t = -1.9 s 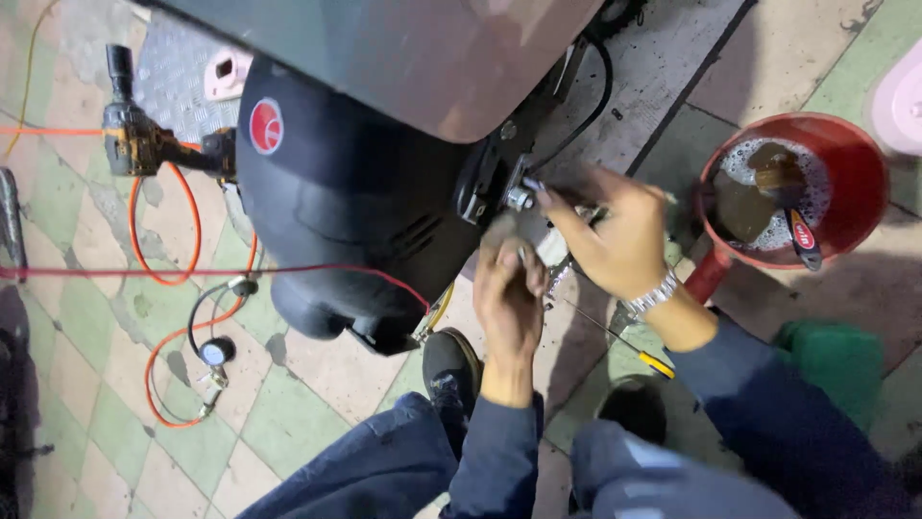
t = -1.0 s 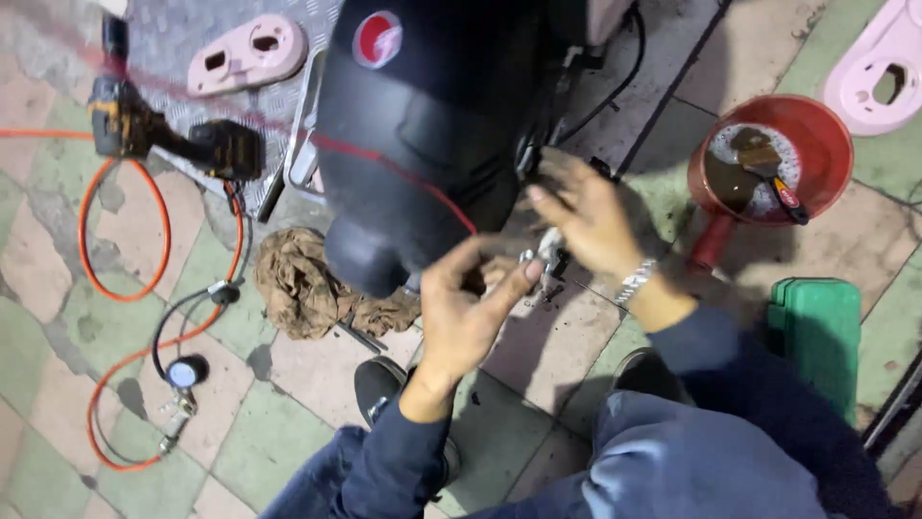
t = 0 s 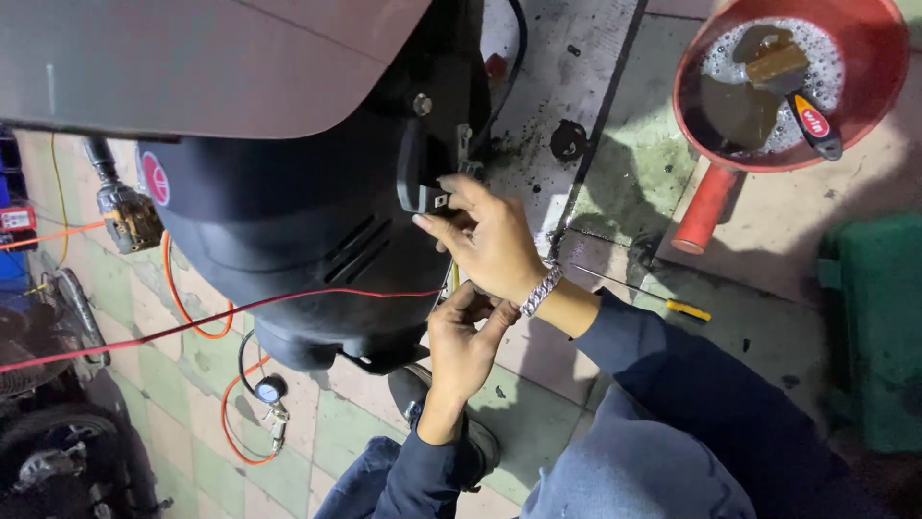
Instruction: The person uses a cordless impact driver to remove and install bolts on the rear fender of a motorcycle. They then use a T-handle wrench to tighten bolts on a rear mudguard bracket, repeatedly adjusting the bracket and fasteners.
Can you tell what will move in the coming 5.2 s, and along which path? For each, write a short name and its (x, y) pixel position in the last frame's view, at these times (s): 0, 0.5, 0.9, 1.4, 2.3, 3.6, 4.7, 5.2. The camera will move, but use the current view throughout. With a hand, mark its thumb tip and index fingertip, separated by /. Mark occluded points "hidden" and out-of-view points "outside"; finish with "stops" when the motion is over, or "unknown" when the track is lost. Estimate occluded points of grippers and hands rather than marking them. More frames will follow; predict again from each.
left hand: (515, 302)/(502, 302) (514, 287)/(503, 286) (516, 282)/(507, 283) (516, 286)/(508, 281) (521, 302)/(518, 290) (322, 285)/(329, 273) (272, 145)/(269, 146) (315, 102)/(305, 91)
right hand: (423, 219)/(438, 183) (427, 220)/(443, 184) (427, 226)/(441, 189) (425, 226)/(439, 190) (421, 226)/(434, 194) (355, 391)/(360, 365) (319, 273)/(326, 253) (314, 268)/(325, 254)

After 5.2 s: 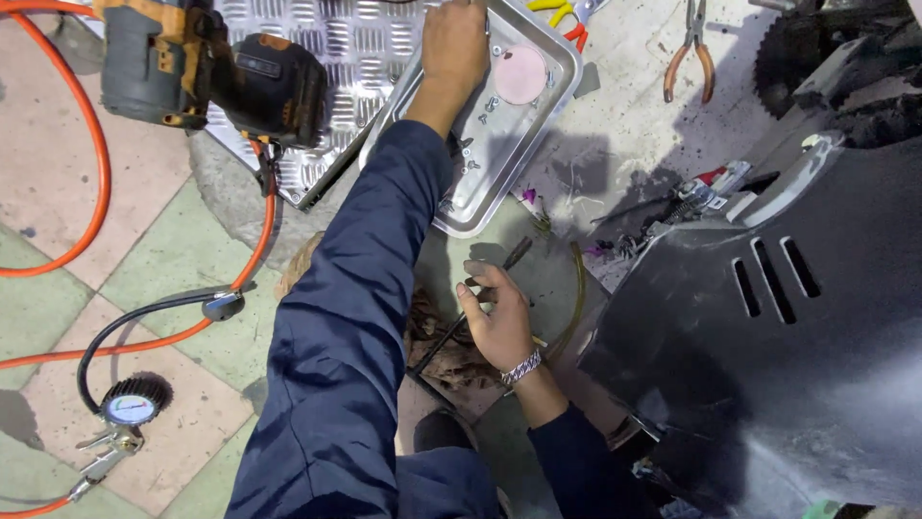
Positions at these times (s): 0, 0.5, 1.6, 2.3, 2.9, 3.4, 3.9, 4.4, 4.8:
grey metal footpeg with black mount: (426, 143) (426, 143) (425, 140) (408, 142) (408, 142) (408, 142) (430, 135) (496, 97) (521, 116)
silver bolts and nuts: hidden hidden hidden hidden hidden (524, 217) (514, 250) (513, 248) (507, 257)
left hand: (479, 33)/(478, 10) (506, 49)/(494, 34) (417, 120)/(403, 105) (495, 105)/(484, 91) (514, 108)/(511, 90) (534, 167)/(534, 171) (402, 142)/(397, 129) (491, 136)/(480, 108) (455, 101)/(449, 100)
right hand: (460, 286)/(463, 265) (461, 270)/(484, 227) (445, 202)/(452, 187) (487, 216)/(493, 210) (521, 209)/(513, 207) (547, 209)/(533, 218) (523, 225)/(509, 226) (522, 225)/(506, 222) (513, 233)/(498, 230)

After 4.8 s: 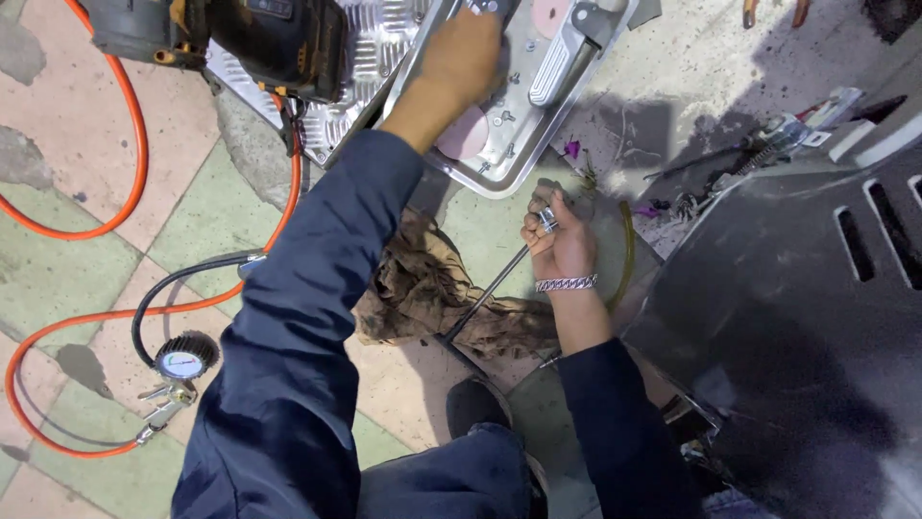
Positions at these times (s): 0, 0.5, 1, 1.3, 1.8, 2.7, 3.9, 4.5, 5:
silver bolts and nuts: (547, 219) (640, 333) (748, 465) (798, 469) (893, 477) outside outside outside outside
left hand: (491, 43)/(485, 43) (464, 93)/(473, 92) (653, 454)/(637, 455) (782, 404)/(798, 433) (892, 412)/(854, 405) (817, 402)/(823, 374) (893, 329)/(871, 306) outside outside
right hand: (555, 193)/(537, 190) (518, 353)/(498, 346) (721, 471)/(708, 467) (805, 510)/(782, 498) outside outside outside outside outside

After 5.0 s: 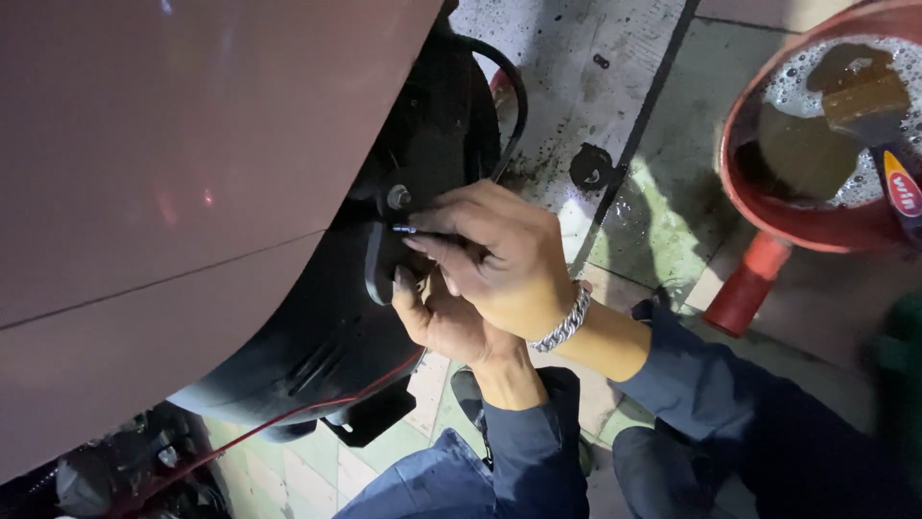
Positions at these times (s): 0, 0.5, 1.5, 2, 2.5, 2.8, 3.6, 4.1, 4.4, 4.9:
left hand: (403, 275)/(409, 229) (415, 273)/(410, 240) (413, 273)/(415, 244) (547, 319)/(546, 310) (509, 311)/(495, 296) (529, 314)/(522, 306) (386, 332)/(378, 326) (360, 183)/(353, 184) (357, 191)/(360, 187) (492, 336)/(481, 337)
right hand: (413, 231)/(416, 223) (403, 224)/(406, 230) (397, 219)/(431, 231) unknown

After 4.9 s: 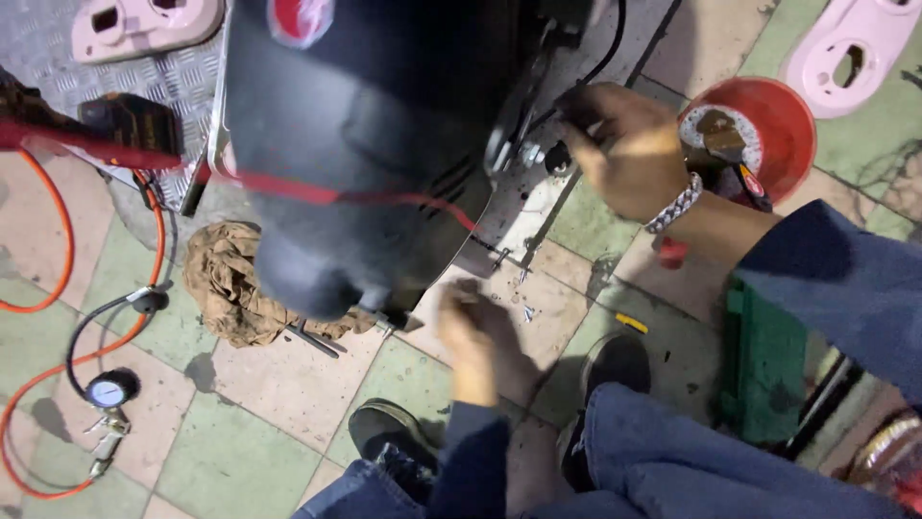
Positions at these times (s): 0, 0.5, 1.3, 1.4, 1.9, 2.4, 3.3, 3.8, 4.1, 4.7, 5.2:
left hand: (467, 297)/(458, 296) (524, 133)/(530, 134) (532, 100)/(517, 118) (536, 93)/(528, 115) (521, 98)/(522, 113) (524, 123)/(509, 113) (529, 118)/(532, 115) (531, 124)/(526, 115) (534, 115)/(537, 111) (533, 129)/(530, 119) (543, 129)/(541, 123)
right hand: (560, 120)/(568, 119) (549, 86)/(549, 87) (543, 99)/(544, 89) (542, 100)/(545, 90) (546, 110)/(548, 103) (558, 113)/(555, 107) (546, 85)/(547, 89) (542, 86)/(548, 89) (541, 90)/(544, 93) (540, 91)/(558, 104) (542, 90)/(545, 97)

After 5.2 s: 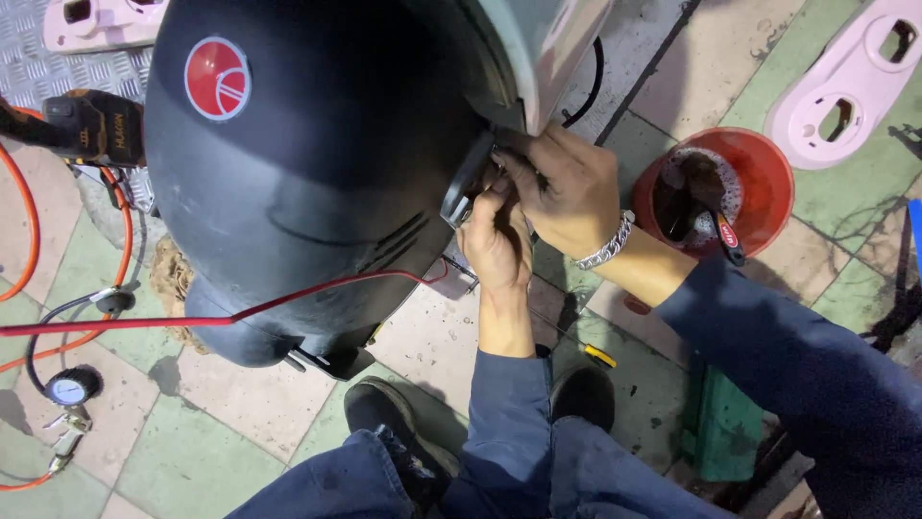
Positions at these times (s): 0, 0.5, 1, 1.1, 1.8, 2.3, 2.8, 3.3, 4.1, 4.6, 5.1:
left hand: (507, 176)/(506, 169) (494, 175)/(494, 168) (506, 165)/(502, 156) (507, 162)/(508, 155) (498, 155)/(503, 152) (495, 163)/(489, 159) (499, 160)/(496, 156) (502, 157)/(501, 151) (506, 167)/(500, 161) (501, 155)/(506, 158) (506, 164)/(503, 163)
right hand: (503, 143)/(507, 150) (500, 143)/(499, 151) (496, 131)/(496, 134) (499, 135)/(500, 140) (508, 148)/(514, 142) (510, 137)/(511, 139) (489, 150)/(499, 134) (506, 148)/(503, 142) (514, 144)/(514, 146) stops

